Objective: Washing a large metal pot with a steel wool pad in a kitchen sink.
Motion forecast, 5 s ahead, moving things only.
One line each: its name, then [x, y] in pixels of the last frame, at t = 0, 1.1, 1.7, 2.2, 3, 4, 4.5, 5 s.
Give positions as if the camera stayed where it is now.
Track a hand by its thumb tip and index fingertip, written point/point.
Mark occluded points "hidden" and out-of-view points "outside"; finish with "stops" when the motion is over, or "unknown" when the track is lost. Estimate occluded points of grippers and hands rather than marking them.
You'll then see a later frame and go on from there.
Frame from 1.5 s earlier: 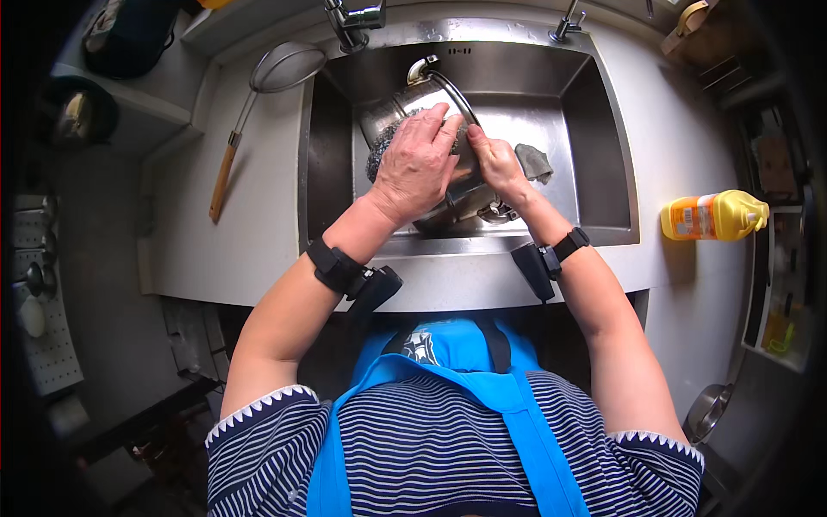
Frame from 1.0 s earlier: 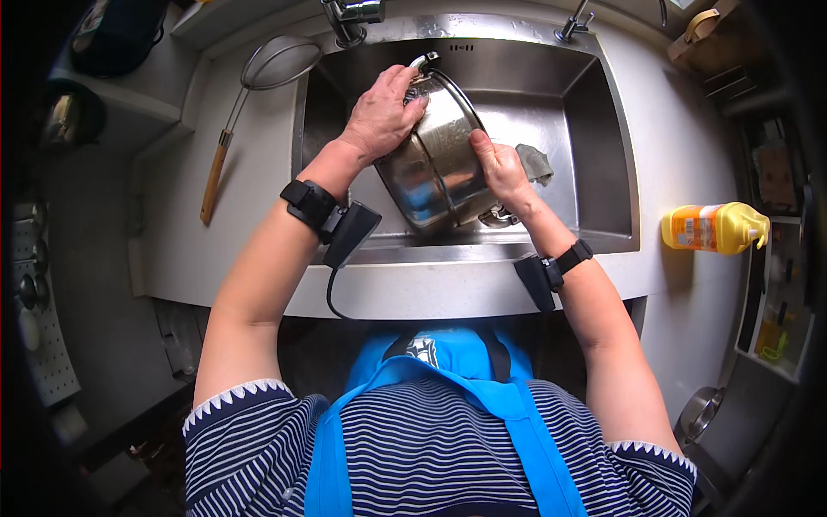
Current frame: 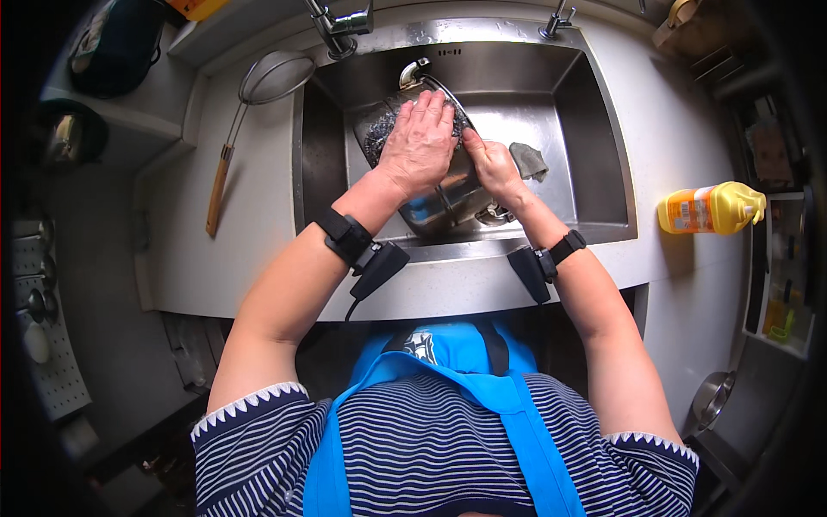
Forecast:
steel wool pad: [394, 129] [369, 110] [391, 124] [384, 104] [395, 99] [376, 114] [386, 112] [383, 122]
left hand: [453, 134]/[449, 104] [379, 107]/[373, 117] [396, 140]/[390, 130] [383, 113]/[376, 119] [401, 106]/[398, 105] [379, 123]/[377, 114] [389, 119]/[387, 105] [385, 131]/[384, 118]
right hand: [466, 131]/[463, 158] [458, 129]/[461, 159] [461, 127]/[462, 159] [463, 167]/[460, 179] [472, 208]/[469, 163] [453, 154]/[451, 159] [451, 143]/[448, 149] [450, 145]/[447, 152]

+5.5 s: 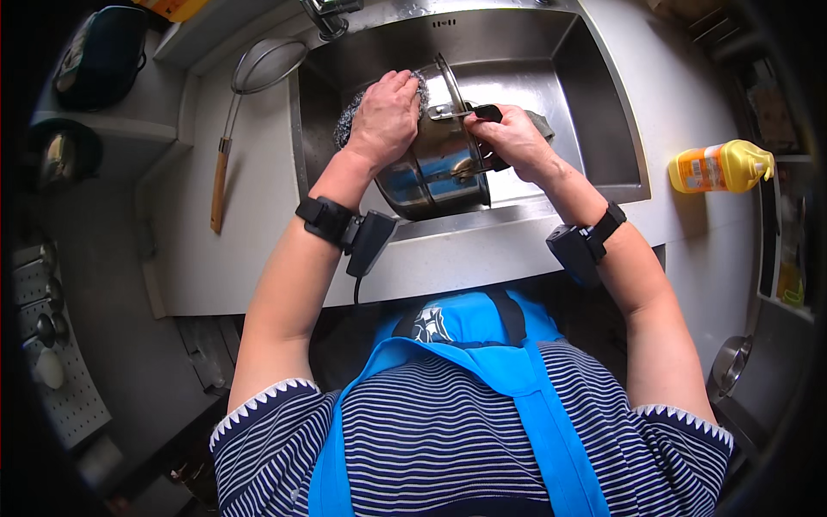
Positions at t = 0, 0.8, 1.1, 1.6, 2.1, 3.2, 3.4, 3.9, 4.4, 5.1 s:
steel wool pad: [368, 106] [378, 101] [378, 108] [392, 111] [395, 109] [393, 104] [365, 113] [358, 116] [397, 113] [359, 120]
left hand: [415, 97]/[416, 76] [427, 79]/[425, 71] [434, 96]/[433, 85] [427, 83]/[424, 78] [431, 83]/[429, 77] [427, 87]/[426, 77] [442, 101]/[443, 90] [437, 109]/[439, 101] [417, 96]/[417, 88] [431, 87]/[428, 84]

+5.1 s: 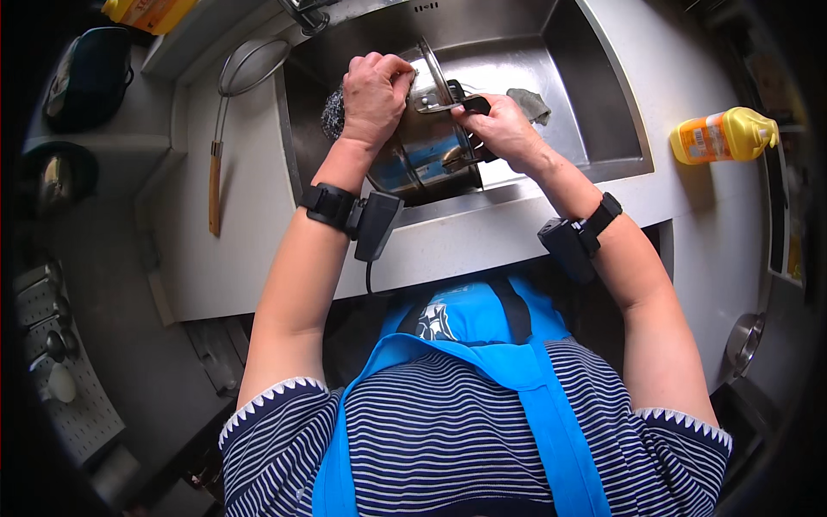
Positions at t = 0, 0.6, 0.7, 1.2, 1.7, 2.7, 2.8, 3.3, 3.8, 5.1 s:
large steel pot with black handles: [415, 128] [418, 130] [417, 129] [412, 124] [398, 124] [397, 122] [397, 124] [404, 122] [398, 128] [377, 112]
steel wool pad: [340, 112] [337, 126] [335, 124] [328, 125] [352, 88] [355, 106] [358, 77] [356, 123] [346, 113] [323, 95]
left hand: [410, 72]/[407, 69] [414, 110]/[411, 101] [413, 103]/[409, 96] [386, 83]/[380, 74] [385, 76]/[388, 63] [383, 122]/[385, 95] [376, 90]/[379, 71] [394, 144]/[398, 106] [383, 129]/[388, 98] [363, 83]/[366, 58]
right hand: [451, 111]/[453, 119] [452, 112]/[452, 121] [452, 111]/[452, 120] [451, 113]/[451, 123] [459, 118]/[456, 124] [458, 117]/[461, 124] [460, 117]/[458, 124] [452, 112]/[452, 118] [447, 106]/[438, 128] [397, 51]/[397, 91]

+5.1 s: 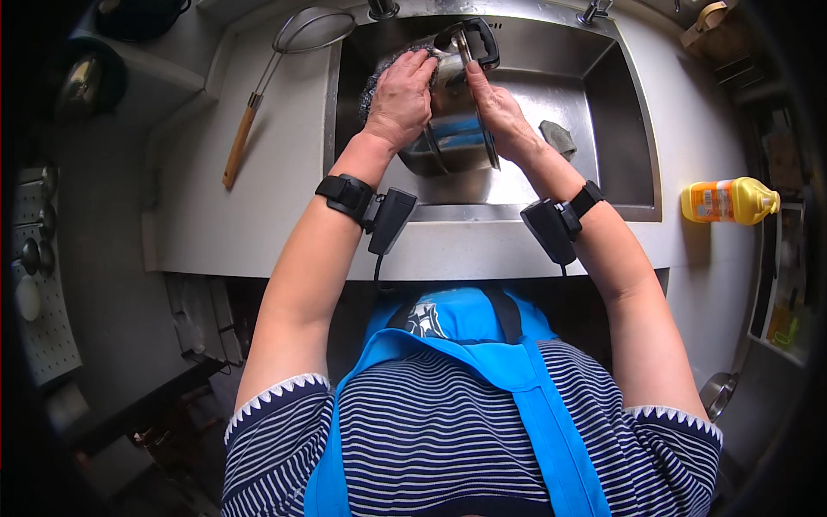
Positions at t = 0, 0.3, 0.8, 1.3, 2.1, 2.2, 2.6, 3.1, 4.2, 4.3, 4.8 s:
large steel pot with black handles: [439, 110] [453, 113] [459, 117] [468, 109] [527, 104] [527, 104] [527, 104] [527, 104] [527, 104] [490, 117] [479, 126]
steel wool pad: [385, 80] [404, 86] [405, 101] [414, 108] [628, 147] [658, 156] [739, 208] [758, 214] [400, 54] [448, 55] [442, 83]
left hand: [426, 80]/[435, 58] [430, 105]/[435, 79] [445, 113]/[451, 86] [415, 130]/[424, 81] [620, 129]/[635, 111] [659, 148]/[664, 138] [742, 188]/[742, 193] [760, 181]/[763, 194] [420, 54]/[399, 39] [461, 69]/[440, 43] [461, 87]/[462, 76]
right hand: [472, 59]/[456, 97] [479, 66]/[467, 103] [477, 58]/[464, 99] [518, 88]/[503, 112] [647, 176]/[625, 163] [674, 183]/[657, 174] [779, 231]/[790, 203] [768, 221]/[777, 188] [553, 113]/[551, 91] [520, 92]/[521, 79] [513, 106]/[518, 123]

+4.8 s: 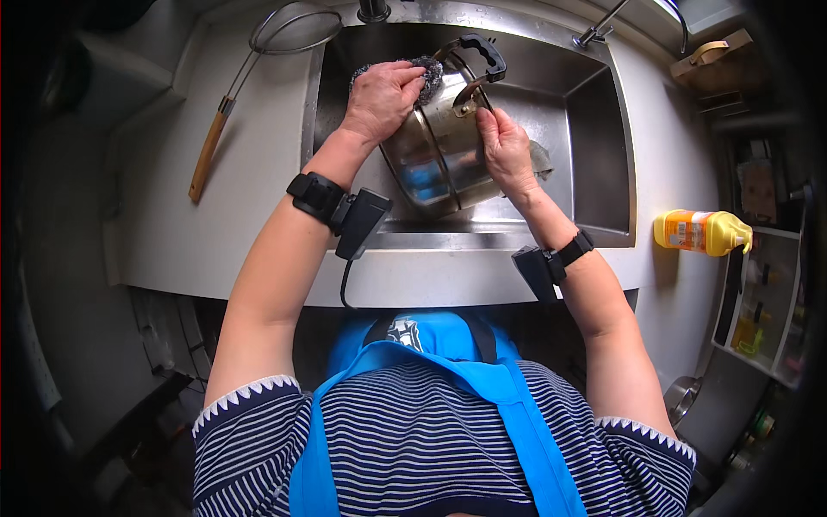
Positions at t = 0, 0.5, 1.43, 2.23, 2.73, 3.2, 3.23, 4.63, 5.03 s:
large steel pot with black handles: [443, 136] [454, 136] [444, 140] [457, 146] [458, 142] stops
steel wool pad: [406, 79] [409, 96] [411, 82] [416, 102] [410, 94] [405, 98] [404, 96] [411, 95] [416, 103]
left hand: [425, 85]/[428, 73] [434, 107]/[434, 88] [421, 89]/[418, 67] [432, 121]/[434, 110] [435, 102]/[426, 95] [441, 115]/[436, 109] [444, 120]/[439, 114] [417, 100]/[412, 96] [418, 108]/[415, 102]

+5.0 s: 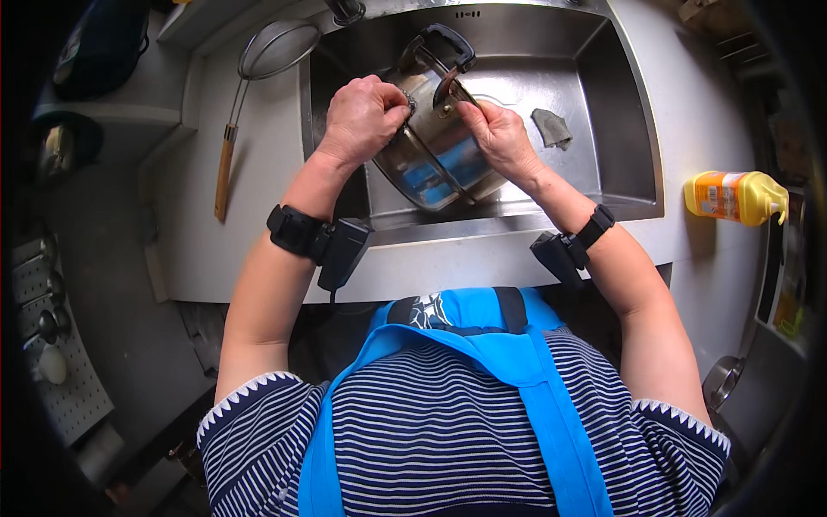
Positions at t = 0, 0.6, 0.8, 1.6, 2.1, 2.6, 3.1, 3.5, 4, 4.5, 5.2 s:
large steel pot with black handles: [437, 133] [438, 132] [439, 130] [429, 130] [435, 127] [432, 130] [425, 128] [424, 128] [424, 130] [429, 129] [422, 125]
steel wool pad: [401, 105] [390, 107] [368, 107] [364, 94] [360, 105] [351, 118] [366, 126] [360, 90] [363, 88] [367, 96] [401, 138]
left hand: [403, 109]/[400, 104] [396, 113]/[392, 109] [412, 130]/[412, 126] [378, 104]/[379, 89] [383, 120]/[385, 114] [388, 136]/[385, 135] [399, 159]/[404, 145] [362, 94]/[358, 102] [366, 92]/[360, 102] [370, 101]/[365, 107] [430, 178]/[440, 163]

